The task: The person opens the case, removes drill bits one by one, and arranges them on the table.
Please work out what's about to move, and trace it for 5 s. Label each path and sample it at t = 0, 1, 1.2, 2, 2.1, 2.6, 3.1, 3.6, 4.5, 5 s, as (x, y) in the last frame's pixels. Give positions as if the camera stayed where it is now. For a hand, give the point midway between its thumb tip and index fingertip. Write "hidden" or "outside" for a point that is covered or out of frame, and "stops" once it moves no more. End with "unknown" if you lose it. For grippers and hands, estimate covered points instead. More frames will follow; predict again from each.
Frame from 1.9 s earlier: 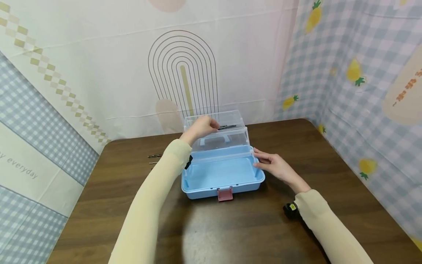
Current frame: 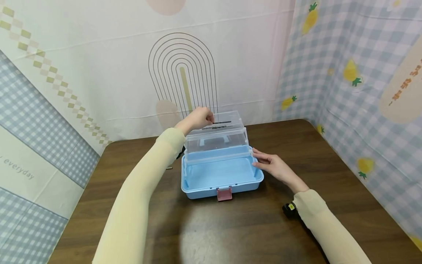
black drill bit: (222, 122) (181, 118) (170, 118) (159, 140) (159, 144) (161, 162) (162, 175) stops
left hand: (214, 123) (172, 121) (163, 122) (151, 145) (152, 148) (153, 165) (155, 175) (156, 177) (153, 178) (149, 166)

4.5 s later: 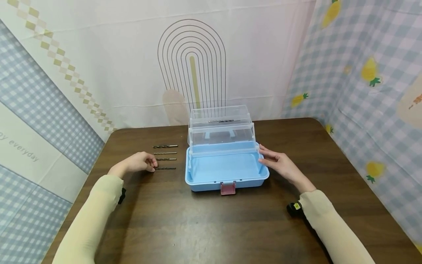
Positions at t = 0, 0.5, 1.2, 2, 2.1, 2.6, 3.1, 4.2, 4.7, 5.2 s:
left hand: (157, 169) (153, 157) (155, 135) (179, 119) (181, 119) (199, 119) (214, 119) (221, 122) (221, 126) (221, 126)

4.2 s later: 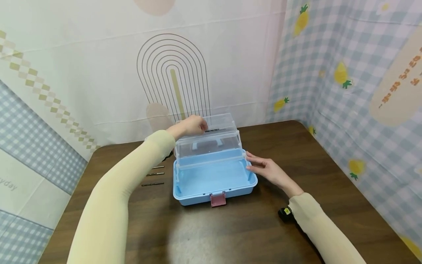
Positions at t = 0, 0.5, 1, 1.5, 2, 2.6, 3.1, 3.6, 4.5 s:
black and silver twist drill bit: (215, 130) (215, 132) (214, 134) (209, 135) (206, 132) (208, 122) (198, 122) (177, 121) (163, 133)
left hand: (207, 131) (207, 135) (207, 135) (200, 134) (198, 130) (198, 120) (188, 121) (166, 121) (152, 133)

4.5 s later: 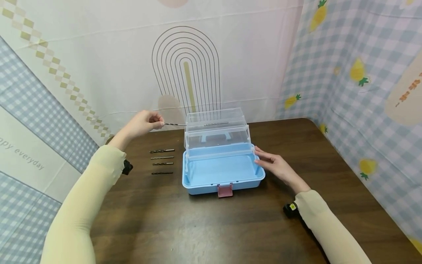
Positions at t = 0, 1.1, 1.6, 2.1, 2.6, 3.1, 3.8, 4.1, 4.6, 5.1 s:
black and silver twist drill bit: (175, 125) (166, 156) (162, 172) (161, 179) stops
left hand: (165, 125) (157, 156) (153, 172) (151, 179) (152, 180) (153, 180) (153, 180) (152, 180) (152, 180) (150, 172)

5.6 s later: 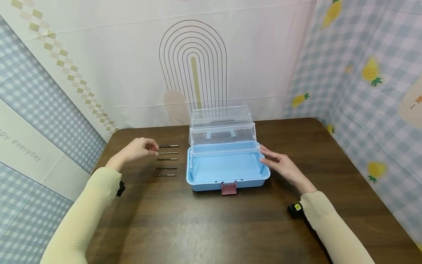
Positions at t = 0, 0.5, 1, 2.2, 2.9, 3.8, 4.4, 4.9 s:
left hand: (159, 153) (178, 130) (198, 121) (213, 121) (215, 124) (214, 123) (213, 118) (210, 114)

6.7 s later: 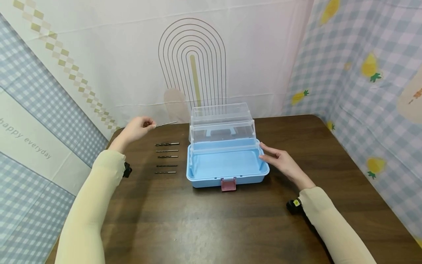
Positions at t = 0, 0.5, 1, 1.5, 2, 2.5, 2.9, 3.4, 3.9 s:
thin silver drill bit: (166, 124) (163, 142) (164, 160) (164, 174) (163, 180) (164, 183) stops
left hand: (157, 126) (154, 144) (155, 162) (155, 175) (154, 180) (155, 183) stops

